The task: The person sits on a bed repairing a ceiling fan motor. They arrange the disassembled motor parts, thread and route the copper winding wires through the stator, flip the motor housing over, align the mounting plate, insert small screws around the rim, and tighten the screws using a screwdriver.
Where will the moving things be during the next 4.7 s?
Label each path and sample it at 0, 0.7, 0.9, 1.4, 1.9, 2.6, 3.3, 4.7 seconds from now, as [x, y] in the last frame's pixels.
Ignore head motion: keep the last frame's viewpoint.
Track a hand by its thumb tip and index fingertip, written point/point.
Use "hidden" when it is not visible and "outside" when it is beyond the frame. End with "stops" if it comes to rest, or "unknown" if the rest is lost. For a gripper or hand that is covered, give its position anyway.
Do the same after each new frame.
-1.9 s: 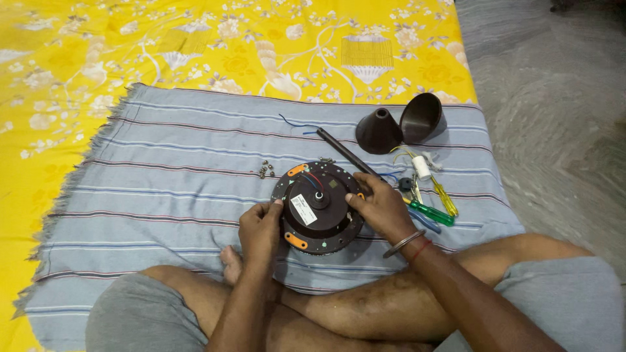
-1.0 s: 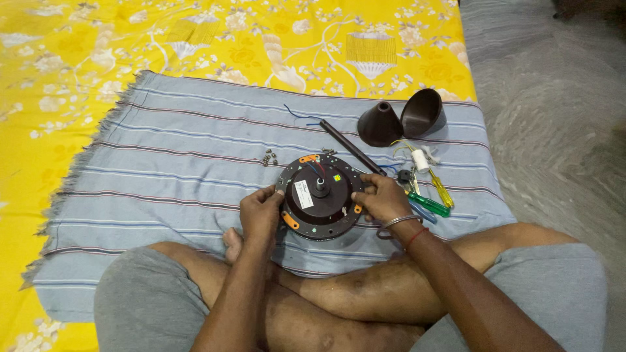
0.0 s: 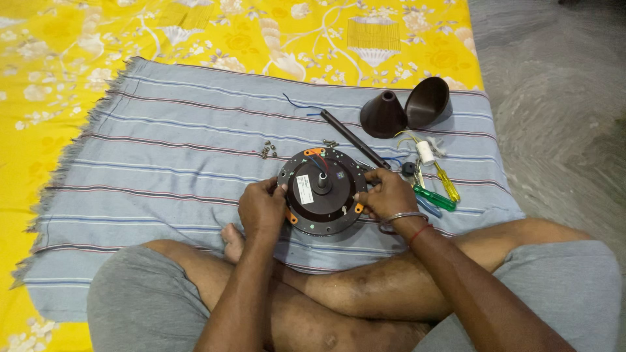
left hand: [283, 184]/[276, 178] [283, 185]/[276, 178] [282, 184]/[274, 179] [283, 184]/[273, 181] [283, 184]/[272, 181] [283, 185]/[273, 178] [310, 185]/[276, 180] [299, 182]/[280, 181]
right hand: [356, 197]/[364, 180] [357, 194]/[366, 182] [359, 185]/[367, 184] [358, 182]/[365, 183] [357, 182]/[364, 182] [358, 181]/[366, 185] [342, 183]/[368, 190] [349, 180]/[371, 195]

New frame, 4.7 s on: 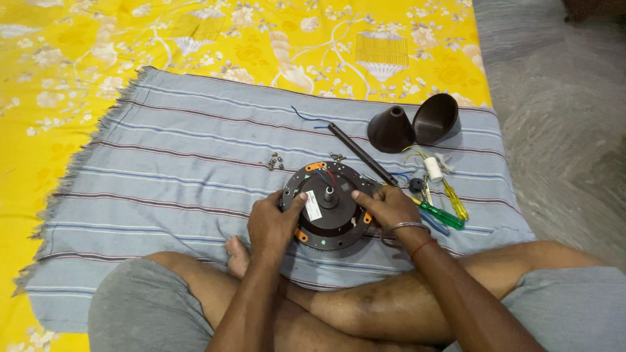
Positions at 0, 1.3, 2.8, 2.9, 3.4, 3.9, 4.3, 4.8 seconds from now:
round black fan motor with mounting plate: [329, 204] [330, 200] [330, 205] [330, 205] [328, 207] [329, 215] stops
left hand: [304, 194]/[285, 192] [291, 196]/[283, 194] [291, 200]/[282, 195] [291, 200]/[282, 194] [289, 203]/[282, 190] [289, 209]/[281, 195] stops
right hand: [355, 194]/[377, 210] [368, 196]/[373, 203] [365, 203]/[373, 211] [365, 204]/[375, 212] [366, 205]/[368, 189] [368, 211]/[369, 194] stops

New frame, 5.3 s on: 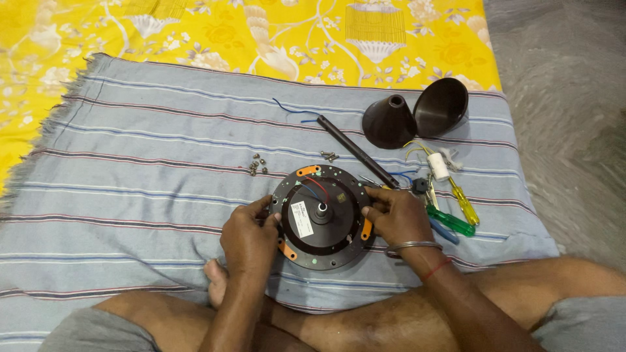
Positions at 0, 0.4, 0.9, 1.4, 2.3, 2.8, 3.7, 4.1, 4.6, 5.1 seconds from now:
left hand: [276, 213]/[268, 198] [275, 213]/[269, 196] [276, 212]/[269, 196] [276, 213]/[269, 195] [275, 196]/[268, 191] [276, 196]/[270, 203] [276, 196]/[271, 201] [275, 198]/[268, 202] [274, 209]/[267, 209] [276, 216]/[268, 211]
right hand: [364, 211]/[366, 190] [365, 212]/[366, 191] [365, 212]/[367, 191] [365, 214]/[368, 193] [358, 198]/[366, 185] [357, 203]/[363, 193] [361, 196]/[363, 204] [353, 201]/[359, 207] [356, 209]/[361, 203] [357, 214]/[360, 199]

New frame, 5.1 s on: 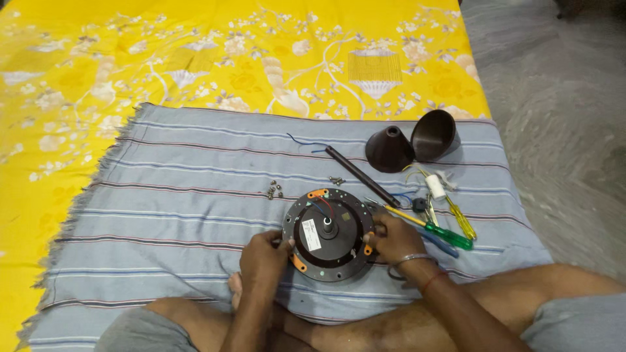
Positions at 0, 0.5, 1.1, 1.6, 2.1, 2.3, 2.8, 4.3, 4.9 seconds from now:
round black fan motor with mounting plate: [329, 235] [331, 233] [332, 230] [336, 236] [343, 238] [343, 238] [343, 236] [338, 241] [337, 241]
small metal screw: hidden hidden hidden hidden hidden hidden [378, 183] [364, 210] [364, 210]
left hand: [291, 240]/[283, 236] [294, 243]/[284, 218] [297, 253]/[288, 216] [297, 228]/[290, 219] [295, 221]/[289, 220] [296, 220]/[292, 218] [299, 218]/[290, 217] [297, 226]/[288, 228] [297, 228]/[288, 230]
right hand: [366, 238]/[369, 224] [367, 239]/[369, 209] [368, 237]/[364, 214] [374, 233]/[368, 212] [355, 186]/[364, 180] [350, 189]/[367, 183] [385, 185]/[386, 181] [371, 214]/[366, 204] [372, 213]/[367, 205]

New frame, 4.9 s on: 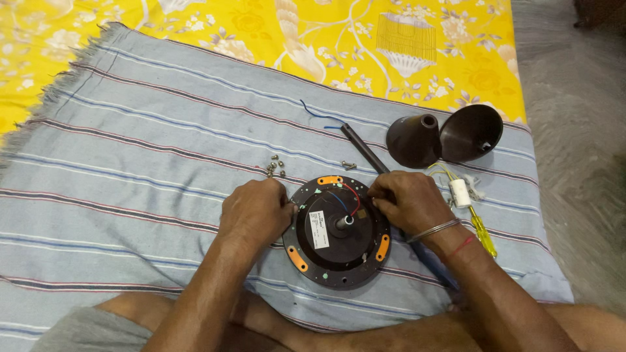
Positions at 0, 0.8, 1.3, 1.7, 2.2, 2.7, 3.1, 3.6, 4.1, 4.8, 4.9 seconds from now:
left hand: [292, 209]/[281, 209] [293, 209]/[282, 209] [293, 210]/[282, 208] [294, 209]/[283, 208] [294, 209]/[283, 209] [296, 210]/[283, 210] [297, 212]/[284, 206] [297, 212]/[282, 207] [301, 204]/[285, 201] [303, 204]/[287, 195] [301, 202]/[288, 191]
right hand: [379, 205]/[375, 194] [374, 201]/[379, 196] [374, 204]/[379, 196] [374, 203]/[383, 197] [372, 202]/[380, 197] [371, 201]/[388, 202] [370, 193]/[383, 191] [359, 173]/[359, 165] [389, 199]/[395, 195] [359, 267]/[364, 264] [355, 268]/[360, 265]

